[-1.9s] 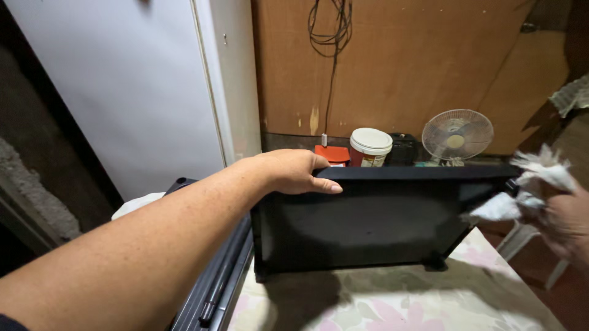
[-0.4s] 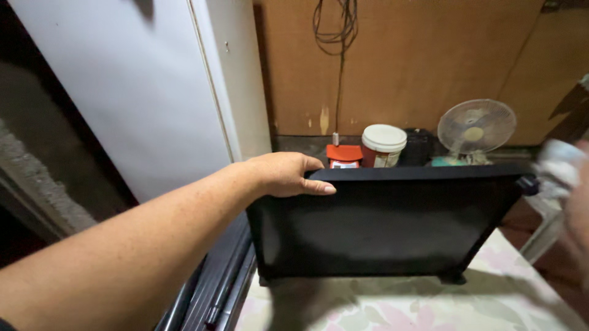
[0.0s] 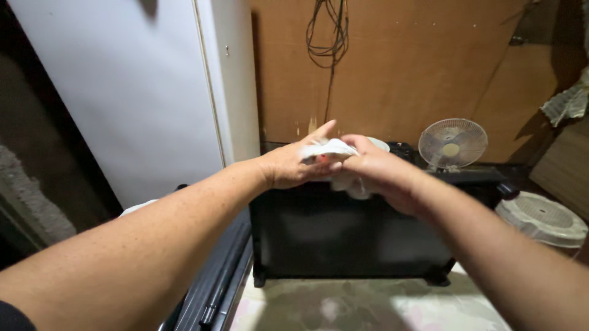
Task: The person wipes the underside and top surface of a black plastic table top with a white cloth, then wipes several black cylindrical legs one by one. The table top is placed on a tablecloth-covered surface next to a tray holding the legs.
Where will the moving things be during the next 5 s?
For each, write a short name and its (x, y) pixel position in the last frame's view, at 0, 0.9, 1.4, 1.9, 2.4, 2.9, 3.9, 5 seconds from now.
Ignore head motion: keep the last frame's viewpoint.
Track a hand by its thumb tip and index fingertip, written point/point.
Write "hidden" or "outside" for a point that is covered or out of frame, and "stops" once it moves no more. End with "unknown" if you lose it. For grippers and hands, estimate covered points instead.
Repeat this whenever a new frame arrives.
black plastic table top with corner pegs: (368, 232) (367, 227) (367, 223) (365, 225) (370, 232) (363, 223) (353, 251) (345, 262)
white cloth: (333, 156) (257, 152) (243, 150) (238, 197) (359, 136) (368, 156) (330, 231) (356, 214)
left hand: (339, 173)/(345, 139) (261, 153)/(258, 150) (247, 156)/(257, 160) (242, 192)/(257, 198) (374, 147)/(351, 120) (283, 237)/(267, 206) (280, 206)/(297, 219) (305, 271)/(316, 252)
right hand: (340, 167)/(333, 156) (345, 169)/(349, 171) (344, 171)/(352, 173) (342, 174)/(350, 175) (350, 177)/(348, 144) (369, 173)/(363, 146) (328, 248)/(336, 217) (356, 220)/(368, 196)

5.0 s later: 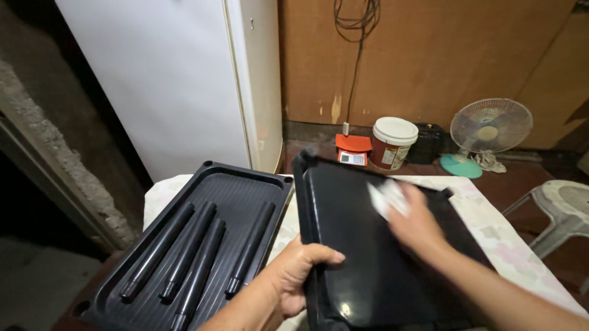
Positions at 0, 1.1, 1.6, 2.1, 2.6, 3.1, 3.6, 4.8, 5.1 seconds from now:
black plastic table top with corner pegs: (382, 250) (379, 245) (380, 227) (392, 231) (405, 231) (380, 230) (366, 256) (363, 252) (371, 237)
white cloth: (388, 198) (424, 201) (310, 204) (341, 252) (345, 235) (427, 266) (452, 276) (437, 246) (363, 219)
left hand: (338, 258)/(349, 238) (319, 238)/(328, 207) (286, 183)/(321, 199) (297, 182)/(327, 198) (337, 197)/(355, 214) (327, 198)/(343, 206) (303, 224)/(319, 231) (296, 216)/(281, 221) (310, 198)/(299, 199)
right hand: (389, 204)/(403, 179) (436, 212)/(434, 202) (320, 215)/(309, 195) (365, 280)/(344, 257) (374, 259)/(355, 238) (440, 282)/(425, 265) (458, 280)/(445, 262) (439, 258)/(437, 247) (378, 236)/(365, 219)

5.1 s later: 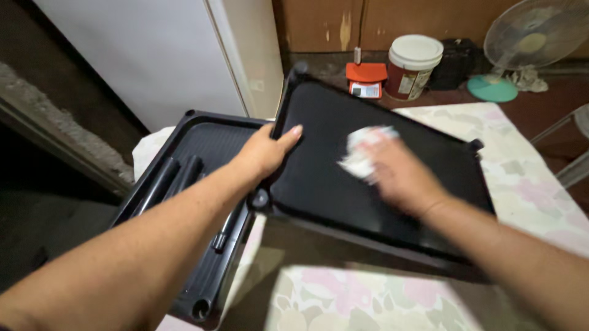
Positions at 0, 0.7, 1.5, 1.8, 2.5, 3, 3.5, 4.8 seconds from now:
black plastic table top with corner pegs: (373, 170) (395, 158) (404, 161) (393, 163) (395, 127) (392, 108) (392, 105) (383, 126)
white cloth: (365, 151) (459, 131) (506, 152) (495, 208) (402, 173) (395, 176) (416, 218) (361, 228)
left hand: (300, 129)/(291, 132) (326, 104)/(307, 100) (334, 108)/(315, 90) (316, 121)/(298, 111) (322, 134)/(329, 132) (333, 120)/(335, 119) (332, 125)/(333, 124) (320, 140)/(327, 147)
right hand: (382, 168)/(367, 151) (468, 142)/(465, 120) (518, 147)/(510, 141) (501, 211)/(505, 195) (422, 173)/(416, 162) (397, 182)/(395, 182) (438, 177)/(432, 174) (376, 241)/(373, 203)

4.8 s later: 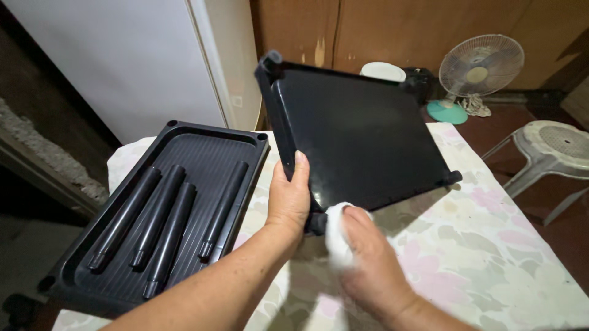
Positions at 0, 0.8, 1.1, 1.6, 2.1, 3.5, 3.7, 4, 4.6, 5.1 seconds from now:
black plastic table top with corner pegs: (357, 140) (348, 146) (347, 152) (341, 152) (353, 155) (318, 130) (312, 138) (310, 145) (312, 164) (313, 163)
white cloth: (339, 234) (338, 252) (423, 232) (338, 254) (414, 245) (387, 254) (410, 244) (496, 234) (393, 258) (349, 276)
left hand: (301, 152)/(307, 159) (298, 161)/(302, 172) (282, 166)/(295, 169) (284, 165)/(293, 172) (292, 169)/(301, 175) (372, 189)/(345, 177) (346, 179)/(327, 165) (320, 169)/(308, 157) (273, 158)/(262, 162) (276, 152)/(268, 150)
right hand: (353, 247)/(350, 210) (344, 271)/(333, 245) (433, 228)/(426, 204) (345, 256)/(333, 234) (425, 223)/(417, 211) (391, 236)/(385, 225) (462, 207)/(454, 204) (506, 200)/(490, 201) (394, 250)/(384, 226) (350, 282)/(342, 257)

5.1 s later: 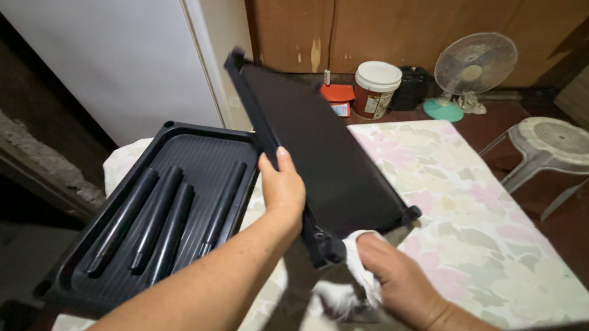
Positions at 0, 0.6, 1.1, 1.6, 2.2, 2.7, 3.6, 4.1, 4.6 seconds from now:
black plastic table top with corner pegs: (318, 161) (330, 138) (333, 134) (328, 160) (330, 165) (332, 157) (331, 128) (347, 157) (356, 175)
white cloth: (354, 274) (388, 174) (341, 173) (416, 235) (413, 230) (381, 236) (364, 241) (462, 191) (419, 220)
left hand: (281, 150)/(272, 149) (302, 127)/(306, 126) (299, 128)/(301, 130) (311, 136)/(306, 133) (298, 142)/(285, 137) (303, 139)/(292, 134) (369, 196)/(355, 186) (311, 156)/(315, 155) (288, 166)/(290, 173)
right hand: (356, 280)/(348, 255) (391, 179)/(377, 168) (337, 216)/(319, 215) (429, 255)/(429, 259) (406, 261)/(394, 235) (375, 275)/(352, 239) (378, 235)/(367, 225) (438, 214)/(425, 206) (411, 226)/(408, 225)

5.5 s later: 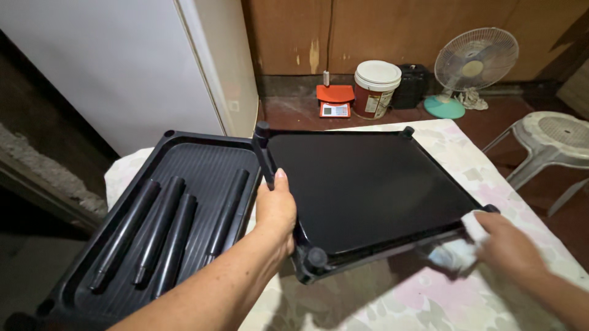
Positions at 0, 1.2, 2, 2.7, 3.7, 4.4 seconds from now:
black plastic table top with corner pegs: (361, 193) (360, 193) (368, 193) (365, 191) (334, 169) (334, 172)
white cloth: (462, 246) (379, 264) (401, 255) (444, 271) (516, 221) (422, 239)
left hand: (277, 173)/(284, 175) (285, 178)/(288, 186) (286, 165)/(291, 175) (277, 137)/(303, 151) (315, 179)/(297, 177) (307, 180)/(277, 174)
right hand: (470, 247)/(458, 230) (382, 268)/(373, 253) (405, 266)/(401, 247) (456, 277)/(461, 244) (505, 233)/(491, 226) (433, 232)/(425, 233)

